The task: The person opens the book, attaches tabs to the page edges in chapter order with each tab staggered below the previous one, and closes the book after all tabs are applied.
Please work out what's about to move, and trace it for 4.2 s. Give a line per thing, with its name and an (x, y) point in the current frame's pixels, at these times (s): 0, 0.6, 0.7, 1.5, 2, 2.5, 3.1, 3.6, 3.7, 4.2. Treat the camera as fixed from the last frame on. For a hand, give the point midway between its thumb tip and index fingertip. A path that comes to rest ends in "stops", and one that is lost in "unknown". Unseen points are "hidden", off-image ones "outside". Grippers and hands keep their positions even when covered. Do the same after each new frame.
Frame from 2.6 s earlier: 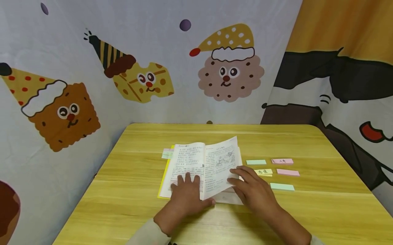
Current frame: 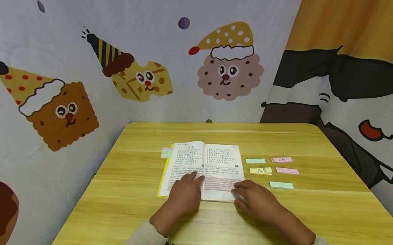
left hand: (203, 184) (209, 188) (209, 189) (201, 173) (195, 169) (194, 170) (205, 184) (202, 186) (203, 187) (208, 190)
right hand: (236, 197) (233, 187) (232, 186) (231, 191) (232, 197) (232, 198) (232, 198) (233, 198) (233, 198) (236, 190)

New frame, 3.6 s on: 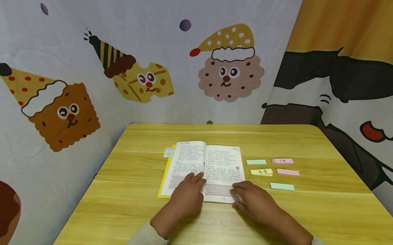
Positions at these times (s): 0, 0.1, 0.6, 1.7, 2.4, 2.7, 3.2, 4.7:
left hand: (203, 187) (204, 187) (209, 191) (207, 181) (199, 171) (201, 172) (205, 185) (205, 189)
right hand: (234, 199) (234, 199) (237, 191) (232, 191) (234, 201) (233, 201) (234, 201) (257, 175)

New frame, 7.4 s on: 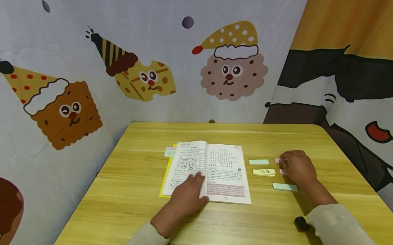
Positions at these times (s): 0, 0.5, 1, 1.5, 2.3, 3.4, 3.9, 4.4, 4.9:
pink tab with handwriting: (283, 161) (282, 161) (277, 159) (267, 160) (255, 161) (246, 162) stops
right hand: (283, 160) (282, 161) (275, 159) (266, 160) (253, 161) (245, 162) stops

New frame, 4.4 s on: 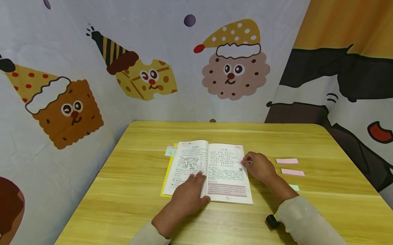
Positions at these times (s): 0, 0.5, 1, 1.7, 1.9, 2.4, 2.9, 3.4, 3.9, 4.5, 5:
pink tab with handwriting: (247, 162) (247, 162) (248, 163) (249, 163) (249, 163) (249, 163) (245, 146) (227, 134) (183, 136) (176, 154) (169, 159)
right hand: (245, 163) (245, 163) (242, 164) (242, 194) (242, 201) (244, 195) (233, 183) (222, 175) (233, 192) stops

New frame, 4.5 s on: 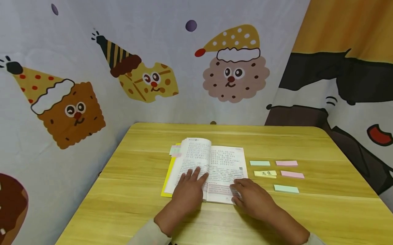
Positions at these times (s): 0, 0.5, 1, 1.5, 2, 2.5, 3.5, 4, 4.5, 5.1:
pink tab with handwriting: (177, 155) (170, 160) (170, 160) (170, 160) (170, 160) (170, 160) (170, 160) (170, 160) (170, 160) (171, 153)
left hand: (204, 183) (202, 183) (205, 183) (206, 186) (208, 189) (208, 189) (212, 189) (206, 182) (200, 174) (193, 169)
right hand: (233, 194) (234, 194) (234, 194) (235, 194) (235, 195) (237, 199) (231, 187) (229, 177) (236, 199) (236, 199)

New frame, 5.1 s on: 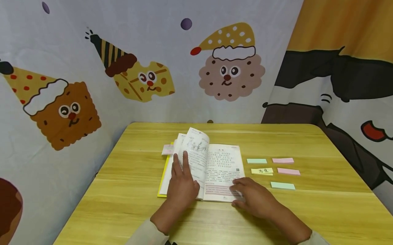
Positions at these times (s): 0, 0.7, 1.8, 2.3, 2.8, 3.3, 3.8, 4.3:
yellow tab with handwriting: (262, 171) (262, 171) (262, 171) (262, 171) (260, 171) (260, 171) (254, 168) (245, 169)
left hand: (190, 168) (199, 172) (209, 192) stops
right hand: (233, 197) (234, 197) (234, 198) (253, 173) (259, 171) (260, 172) (254, 170) (246, 170)

